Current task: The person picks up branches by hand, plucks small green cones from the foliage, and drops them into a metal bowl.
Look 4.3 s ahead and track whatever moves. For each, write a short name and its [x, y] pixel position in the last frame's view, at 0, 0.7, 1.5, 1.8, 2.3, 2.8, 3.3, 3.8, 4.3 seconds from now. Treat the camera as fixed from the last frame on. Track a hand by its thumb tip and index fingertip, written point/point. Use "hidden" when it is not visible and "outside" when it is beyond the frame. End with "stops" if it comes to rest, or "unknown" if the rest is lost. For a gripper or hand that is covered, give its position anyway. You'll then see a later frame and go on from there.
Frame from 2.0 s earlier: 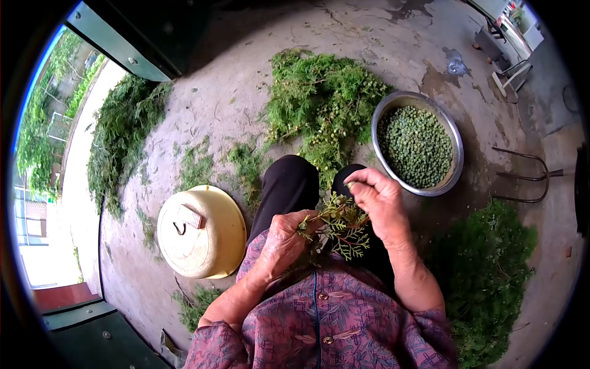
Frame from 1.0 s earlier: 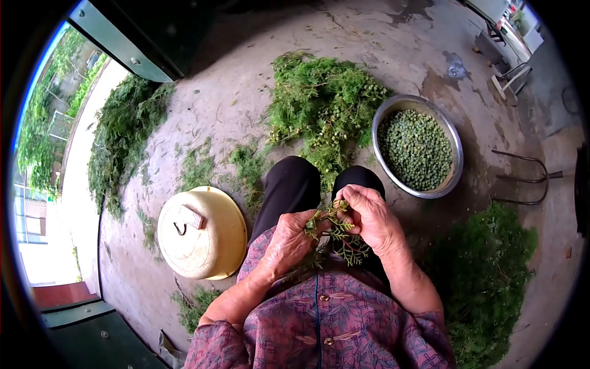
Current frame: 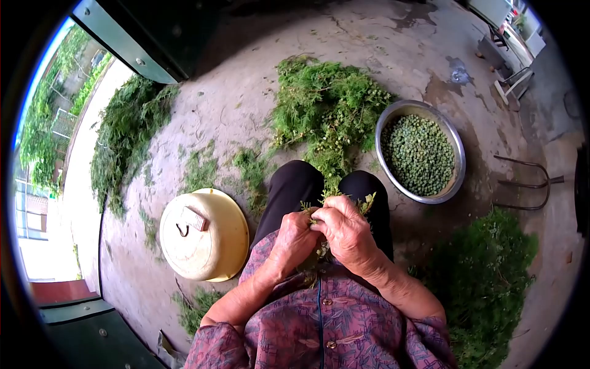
leafy cypress branch: [327, 221] [321, 198] [323, 209] [325, 223] [337, 233] [335, 234] [331, 235] [312, 213] [315, 203]
left hand: [323, 224]/[324, 219] [315, 213]/[317, 199] [324, 203]/[325, 203] [326, 208]/[327, 211] [332, 215]/[327, 230] [328, 212]/[326, 221] [325, 213]/[322, 219] [290, 188]/[292, 193] [290, 185]/[293, 189]
right hand: [318, 223]/[320, 214] [466, 148]/[466, 144] [331, 201]/[328, 182] [331, 210]/[328, 197] [348, 210]/[338, 190] [339, 211]/[344, 200] [341, 206]/[342, 197] [439, 148]/[434, 146] [392, 165]/[391, 160]

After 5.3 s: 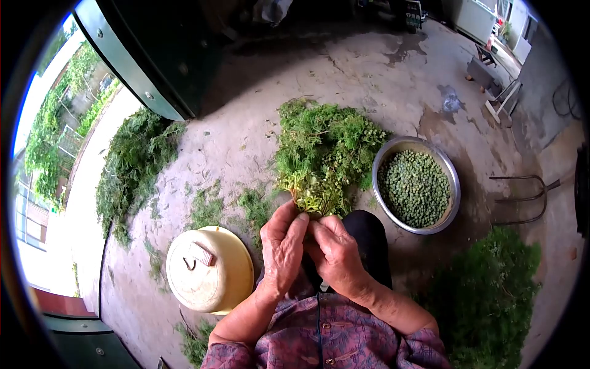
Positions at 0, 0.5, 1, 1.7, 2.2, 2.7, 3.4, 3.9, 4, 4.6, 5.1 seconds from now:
leafy cypress branch: [308, 205] [323, 225] [321, 234] [321, 246] [316, 254] [316, 254] [308, 246] [309, 244] [313, 246] [317, 250] [312, 252]
left hand: [305, 216]/[307, 201] [311, 231]/[317, 210] [317, 235]/[325, 230] [314, 234]/[315, 233] [316, 240]/[321, 238] [314, 241]/[318, 242] [300, 234]/[300, 233] [305, 237]/[302, 240] [305, 237]/[303, 240] [320, 242]/[318, 242] [314, 241]/[307, 244]
right hand: [313, 238]/[309, 226] [347, 210]/[344, 195] [331, 230]/[332, 215] [367, 201]/[363, 203] [320, 239]/[322, 226] [317, 239]/[322, 229] [317, 241]/[319, 230] [330, 237]/[327, 233] [337, 230]/[333, 225] [329, 228]/[325, 231] [347, 219]/[336, 224]

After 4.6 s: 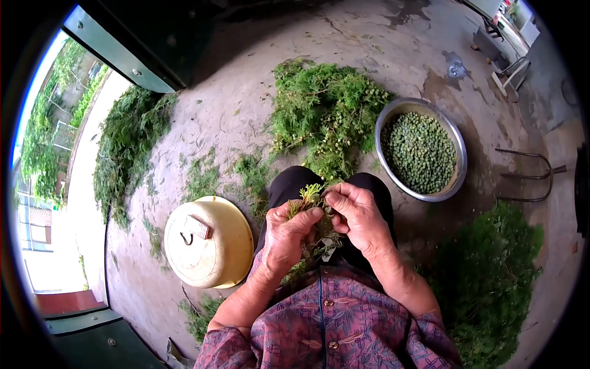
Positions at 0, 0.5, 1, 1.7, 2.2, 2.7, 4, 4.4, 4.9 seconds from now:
leafy cypress branch: [316, 220] [311, 222] [320, 224] [326, 217] [328, 220] [322, 228] [344, 224] [367, 236] [298, 195]
left hand: [320, 210]/[317, 211] [312, 210]/[304, 214] [320, 216]/[313, 220] [323, 208]/[325, 226] [326, 211]/[330, 220] [325, 213]/[325, 217] [344, 220]/[345, 219] [365, 239]/[365, 231] [249, 152]/[260, 154]
right hand: [329, 194]/[325, 197] [350, 183]/[337, 189] [344, 194]/[334, 203] [449, 141]/[441, 137] [335, 215]/[331, 190] [330, 222]/[331, 203] [351, 224]/[346, 207] [377, 243]/[378, 232] [468, 154]/[481, 140]

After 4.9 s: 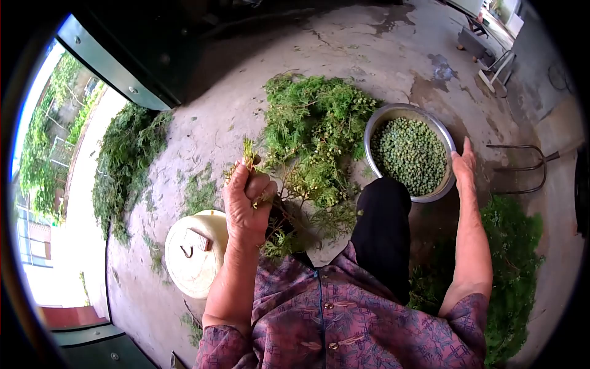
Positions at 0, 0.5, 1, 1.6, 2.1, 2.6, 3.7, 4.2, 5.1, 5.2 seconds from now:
leafy cypress branch: [288, 198] [273, 194] [303, 152] [364, 205] hidden hidden hidden hidden hidden hidden
small cypress sprig with green cones: hidden hidden hidden hidden hidden hidden [350, 170] [323, 136] [303, 117] [303, 117]
left hand: [242, 161]/[252, 162] [214, 157]/[220, 159] [202, 141]/[214, 136] [216, 123]/[220, 120] [190, 138]/[195, 138] [239, 110]/[244, 110] [286, 106]/[288, 107] [312, 137]/[312, 129] [301, 118]/[305, 122] [300, 118]/[304, 121]
right hand: [453, 151]/[466, 136] [320, 214]/[321, 214] [344, 167]/[352, 167] [351, 187]/[352, 187] [286, 114]/[283, 111] [379, 184]/[377, 184] [356, 170]/[356, 168] [336, 134]/[332, 131] [372, 195]/[374, 195] [369, 193]/[372, 193]

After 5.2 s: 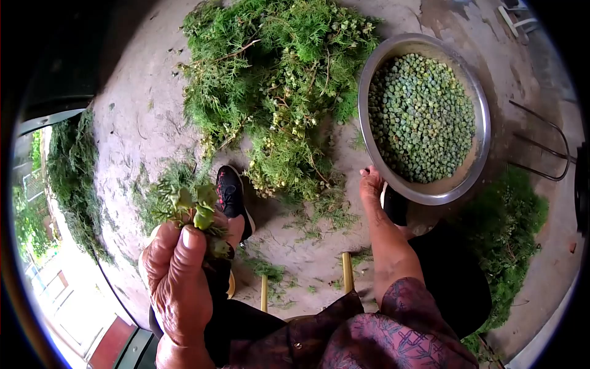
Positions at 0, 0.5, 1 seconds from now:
small cypress sprig with green cones: [191, 205] [220, 216] [286, 349]
left hand: [182, 227]/[200, 211] [229, 239]/[237, 241] [286, 354]/[286, 354]
right hand: [362, 171]/[367, 170] [332, 175]/[333, 169] [288, 367]/[297, 338]

